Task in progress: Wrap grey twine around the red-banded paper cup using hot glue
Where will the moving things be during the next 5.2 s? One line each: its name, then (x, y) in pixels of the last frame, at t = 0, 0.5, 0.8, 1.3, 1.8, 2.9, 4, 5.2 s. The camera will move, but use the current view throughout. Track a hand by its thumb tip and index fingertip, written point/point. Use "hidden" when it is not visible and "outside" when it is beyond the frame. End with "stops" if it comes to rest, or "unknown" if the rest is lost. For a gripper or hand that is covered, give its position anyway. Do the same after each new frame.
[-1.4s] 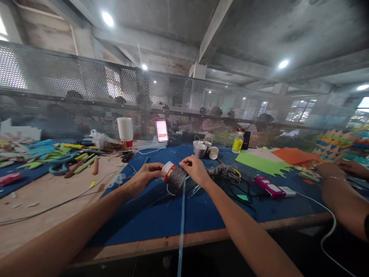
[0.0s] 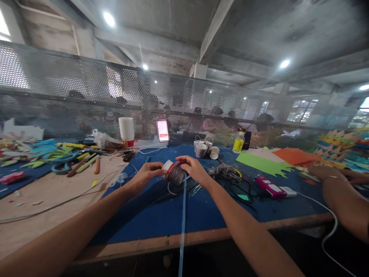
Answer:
red-banded paper cup wrapped in grey twine: (174, 172) (171, 168) (170, 164) (170, 163) (168, 160) (167, 159) (162, 158) (161, 156)
blue hot glue gun with long glue stick: (187, 171) (187, 171) (187, 171) (187, 171) (187, 171) (187, 171) (189, 158) (180, 160)
left hand: (168, 171)/(169, 174) (167, 168)/(168, 171) (166, 166)/(168, 167) (166, 166)/(169, 165) (165, 164)/(167, 164) (163, 162)/(165, 163) (159, 159)/(161, 158) (161, 160)/(162, 160)
right hand: (182, 166)/(176, 159) (183, 162)/(181, 159) (180, 165)/(177, 163) (180, 166)/(179, 162) (181, 164)/(179, 158) (176, 167)/(174, 167) (193, 162)/(194, 156) (175, 167)/(175, 162)

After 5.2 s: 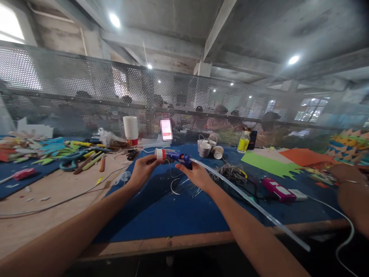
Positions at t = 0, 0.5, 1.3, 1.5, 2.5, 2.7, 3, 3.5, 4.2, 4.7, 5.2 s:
right hand: (178, 166)/(179, 161) (177, 166)/(179, 161) (178, 166)/(179, 162) (178, 166)/(179, 162) (177, 167)/(179, 164) (176, 167)/(178, 164) (176, 168)/(178, 164) (175, 169)/(178, 166) (175, 171)/(179, 168) stops

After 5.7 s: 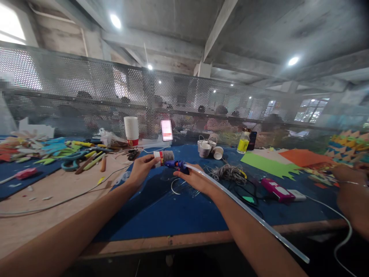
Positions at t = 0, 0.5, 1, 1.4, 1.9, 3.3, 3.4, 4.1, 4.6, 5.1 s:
red-banded paper cup wrapped in grey twine: (164, 157) (164, 159) (165, 158) (166, 158) (170, 157) (179, 172) stops
blue hot glue gun with long glue stick: (180, 165) (181, 163) (196, 159) (194, 166) (192, 168) stops
right hand: (175, 173)/(178, 171) (176, 169)/(179, 167) (198, 166)/(202, 160) (197, 172)/(201, 167) (180, 171)/(178, 164) (182, 161)/(182, 162) stops

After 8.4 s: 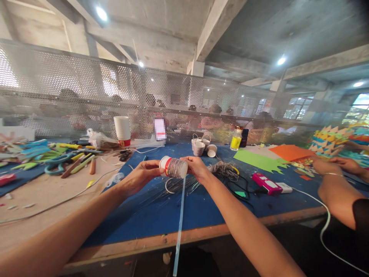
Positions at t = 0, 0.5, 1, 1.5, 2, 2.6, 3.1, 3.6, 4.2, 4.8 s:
red-banded paper cup wrapped in grey twine: (174, 167) (169, 158) (171, 162) (172, 172) (168, 168) (164, 159) (163, 159) (157, 157) stops
blue hot glue gun with long glue stick: hidden (186, 167) (186, 167) (186, 167) (186, 167) (186, 167) (188, 166) (194, 151) (182, 155) (177, 159)
left hand: (165, 170)/(167, 169) (162, 166)/(164, 163) (161, 162)/(164, 164) (163, 169)/(162, 173) (163, 167)/(162, 171) (159, 161)/(159, 163) (157, 160)/(157, 162) (153, 158)/(151, 160) (156, 159)/(156, 161) (157, 160)/(157, 162)
right hand: (180, 158)/(180, 162) (184, 151)/(179, 155) (182, 156)/(179, 156) (179, 168)/(171, 159) (181, 159)/(177, 159) (182, 156)/(181, 162) (195, 170)/(194, 166) (197, 159)/(199, 152) (176, 160)/(177, 163) (171, 165)/(173, 166)

